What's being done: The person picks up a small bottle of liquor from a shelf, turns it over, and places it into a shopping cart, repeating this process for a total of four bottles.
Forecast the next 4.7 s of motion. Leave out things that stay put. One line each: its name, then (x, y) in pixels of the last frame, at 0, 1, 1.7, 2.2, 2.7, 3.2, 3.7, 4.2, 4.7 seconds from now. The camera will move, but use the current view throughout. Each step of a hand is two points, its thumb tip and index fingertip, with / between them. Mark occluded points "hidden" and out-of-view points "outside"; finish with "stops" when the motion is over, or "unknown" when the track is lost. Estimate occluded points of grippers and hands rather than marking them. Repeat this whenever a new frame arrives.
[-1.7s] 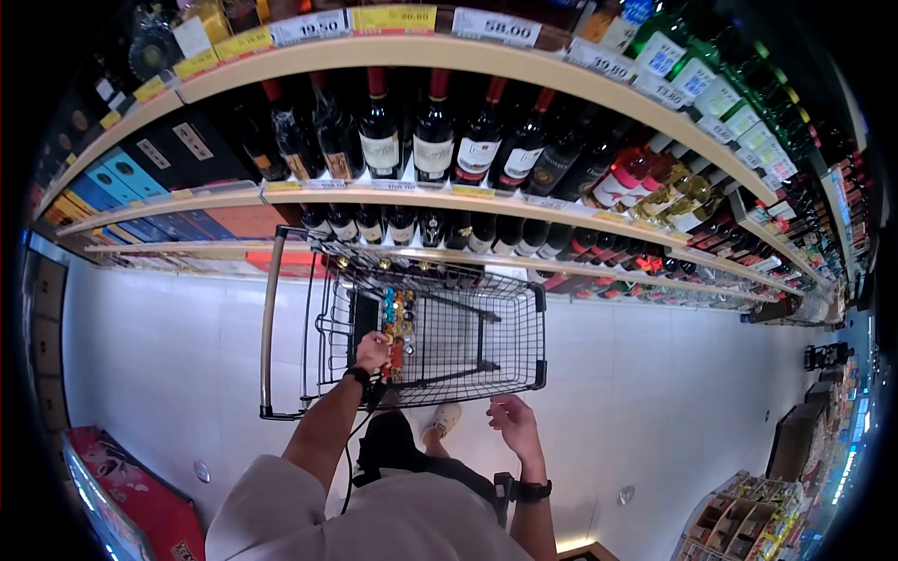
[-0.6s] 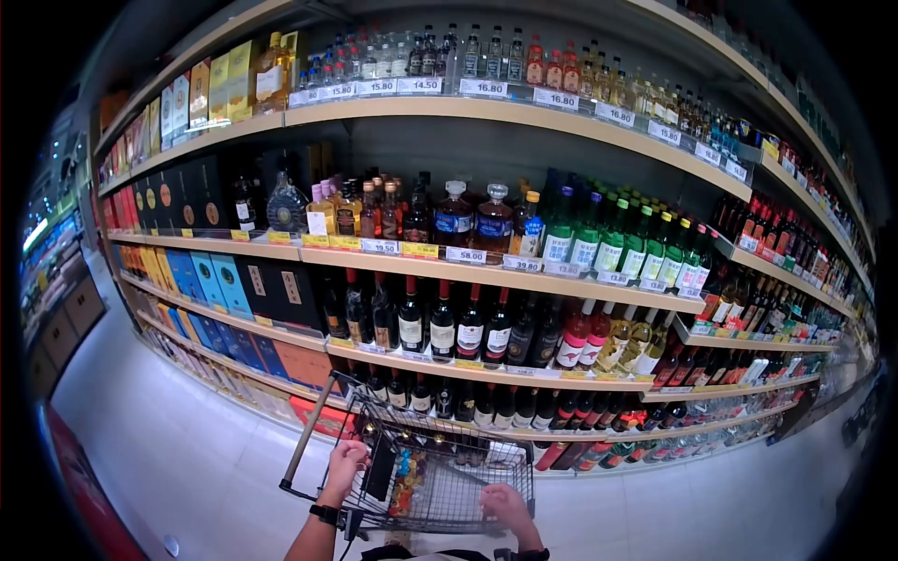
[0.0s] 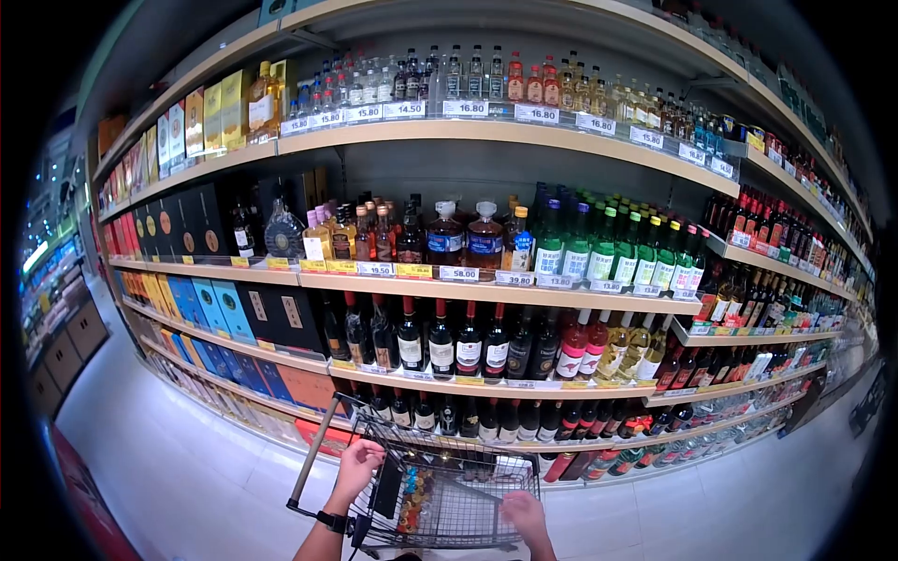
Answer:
small purple liquor bottle: (400, 83) (400, 83) (423, 79) (415, 80) (373, 87) (408, 329) (447, 404) (462, 407) (475, 413)
left hand: (379, 457)/(380, 450) (334, 267)/(332, 253) (422, 77)/(423, 61) (412, 58)/(403, 49) (369, 63)/(361, 46) (387, 302)/(379, 281) (436, 379)/(432, 361) (464, 365)/(461, 357) (466, 370)/(474, 356)
right hand: (504, 505)/(505, 498) (474, 409)/(481, 399) (484, 391)/(494, 381) (480, 398)/(489, 389) (447, 403)/(452, 391) (454, 413)/(458, 399) (451, 435)/(457, 415) (470, 434)/(456, 420) (492, 443)/(470, 434)

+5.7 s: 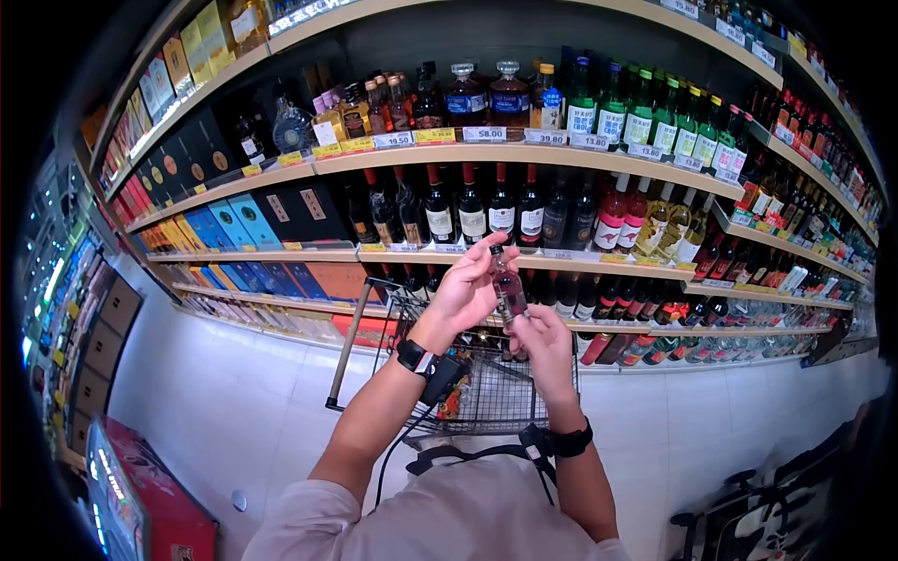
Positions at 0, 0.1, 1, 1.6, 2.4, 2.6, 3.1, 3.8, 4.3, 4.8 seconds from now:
small purple liquor bottle: (508, 289) (513, 294) (455, 336) (435, 380) (461, 404) (463, 406) (459, 395) hidden hidden hidden
left hand: (484, 250)/(501, 234) (489, 255)/(502, 240) (445, 327)/(445, 325) (432, 376)/(428, 376) (459, 406)/(452, 409) (458, 408)/(457, 409) (458, 391)/(452, 391) (419, 363)/(417, 358) (396, 354)/(396, 366) (384, 360)/(387, 353)
right hand: (517, 321)/(519, 312) (540, 314)/(518, 320) (509, 361)/(506, 361) (519, 391)/(518, 392) (495, 424)/(496, 428) (494, 429)/(494, 431) (501, 423)/(502, 425) (537, 412)/(532, 411) (527, 407)/(523, 402) (501, 392)/(497, 392)

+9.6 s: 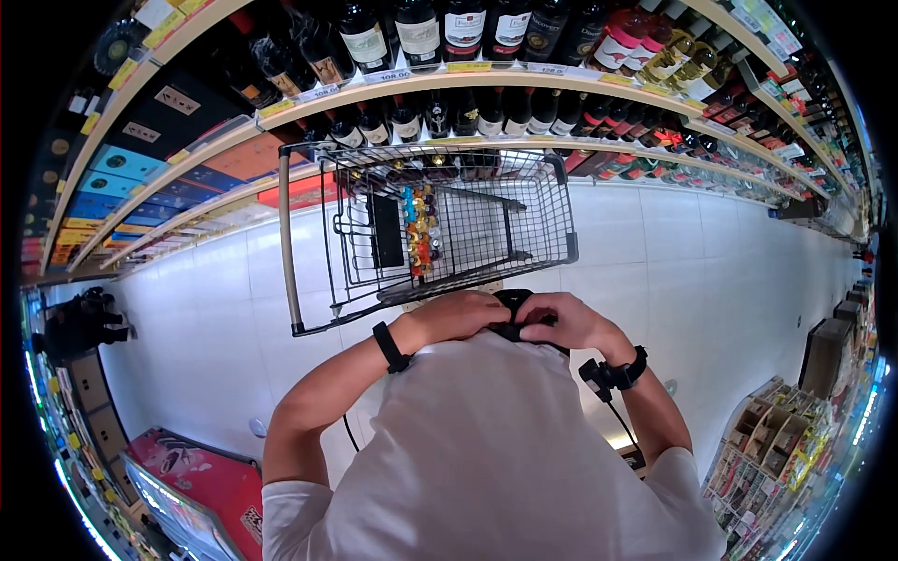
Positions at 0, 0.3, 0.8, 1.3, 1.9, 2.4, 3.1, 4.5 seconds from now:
black rectangular case: hidden hidden hidden (421, 234) (368, 144) (306, 91) (372, 148) (468, 68)
small black gadget: hidden hidden hidden (497, 233) (371, 249) (349, 219) hidden (479, 210)
left hand: (486, 326)/(498, 320) (487, 325)/(500, 319) (487, 320)/(499, 313) (417, 249)/(421, 229) (361, 151)/(363, 147) (304, 97)/(304, 88) (372, 158)/(372, 152) (477, 231)/(492, 187)
right hand: (525, 332)/(522, 321) (517, 292)/(510, 288) (506, 291)/(499, 284) (500, 225)/(487, 223) (363, 266)/(359, 251) (337, 245)/(337, 209) (391, 190)/(410, 145) (484, 17)/(471, 17)

